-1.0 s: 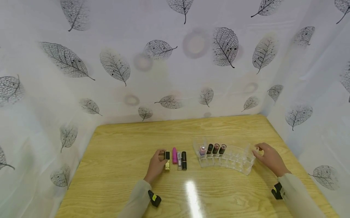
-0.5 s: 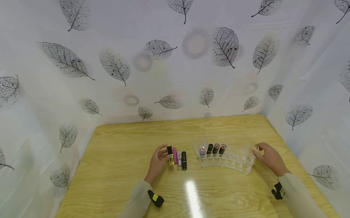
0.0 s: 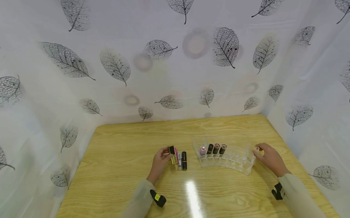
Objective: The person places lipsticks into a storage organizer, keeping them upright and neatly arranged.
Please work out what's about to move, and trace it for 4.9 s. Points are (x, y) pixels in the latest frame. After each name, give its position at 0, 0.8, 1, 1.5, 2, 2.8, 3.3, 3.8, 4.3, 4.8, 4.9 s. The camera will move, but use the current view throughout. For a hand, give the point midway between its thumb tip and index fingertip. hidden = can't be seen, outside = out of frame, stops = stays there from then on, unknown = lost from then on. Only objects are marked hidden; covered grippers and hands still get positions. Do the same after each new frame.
black and gold square lipstick: (173, 155) (183, 147) (189, 145) (209, 141) (226, 139) (237, 145) (236, 146) (234, 149) stops
left hand: (171, 151) (182, 144) (188, 141) (208, 138) (226, 135) (240, 144) (239, 146) (236, 147) (233, 147) (233, 149) (232, 149)

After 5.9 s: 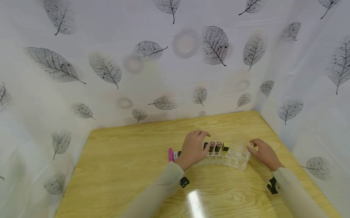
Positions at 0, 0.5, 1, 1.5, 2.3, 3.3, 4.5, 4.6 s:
bright pink lipstick: (171, 155) (171, 155) (171, 155) (170, 152) (168, 151) (172, 147) (229, 138) (232, 138)
left hand: (210, 140) (181, 143) (171, 150) (170, 149) (169, 151) (173, 143) (231, 134) (235, 135)

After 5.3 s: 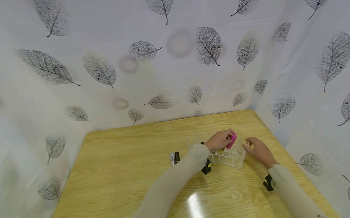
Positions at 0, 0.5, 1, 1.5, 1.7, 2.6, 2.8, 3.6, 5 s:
bright pink lipstick: (231, 142) (231, 145) (229, 147) stops
left hand: (235, 139) (233, 144) (230, 148) (231, 145) (230, 143) (195, 138) (185, 141) (171, 154) (172, 156)

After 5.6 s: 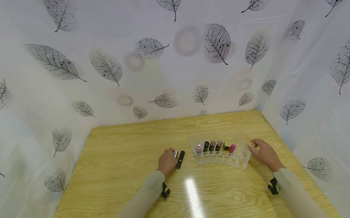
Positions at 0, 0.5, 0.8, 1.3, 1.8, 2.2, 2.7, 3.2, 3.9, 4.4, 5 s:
silver lipstick with clear cap: (175, 155) (173, 153) (171, 151) (169, 150) (170, 148) (168, 146) (169, 141) (176, 139) (184, 141) (189, 145) (189, 147)
black round lipstick with gold band: (180, 159) (178, 159) (176, 158) (174, 156) stops
left hand: (175, 156) (173, 154) (172, 153) (170, 151) (171, 149) (169, 145) (170, 140) (177, 139) (186, 142) (190, 146) (191, 148)
right hand: (250, 145) (250, 145) (250, 145) (250, 145) (250, 145) (250, 145) (250, 145) (249, 145) (247, 133) (206, 140) (191, 147)

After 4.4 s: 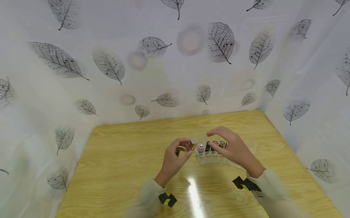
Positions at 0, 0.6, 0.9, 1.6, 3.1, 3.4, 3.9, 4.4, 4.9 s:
silver lipstick with clear cap: (191, 145) (192, 147) (190, 149) (189, 147) (192, 145) (193, 145) (196, 144) (201, 144) (207, 147)
left hand: (192, 146) (194, 148) (192, 148) (191, 146) (194, 143) (195, 143) (198, 142) (203, 142) (208, 145)
right hand: (209, 140) (194, 147) (196, 147) (196, 149) (193, 151) (194, 151) (203, 149) (233, 143) (256, 141)

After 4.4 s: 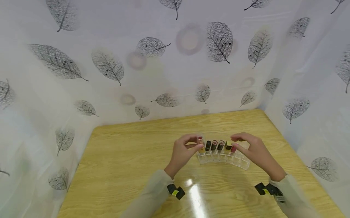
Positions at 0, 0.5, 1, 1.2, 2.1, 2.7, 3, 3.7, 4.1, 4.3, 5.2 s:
silver lipstick with clear cap: (201, 144) (206, 146) (211, 148) (213, 151) (238, 150) (248, 145) (248, 144) (246, 147) (243, 149) stops
left hand: (203, 141) (208, 144) (213, 147) (215, 148) (241, 148) (253, 144) (252, 146) (247, 149) (244, 150) (244, 149) (240, 141)
right hand: (232, 143) (256, 141) (252, 142) (251, 142) (252, 143) (252, 144) (253, 146) (250, 143) stops

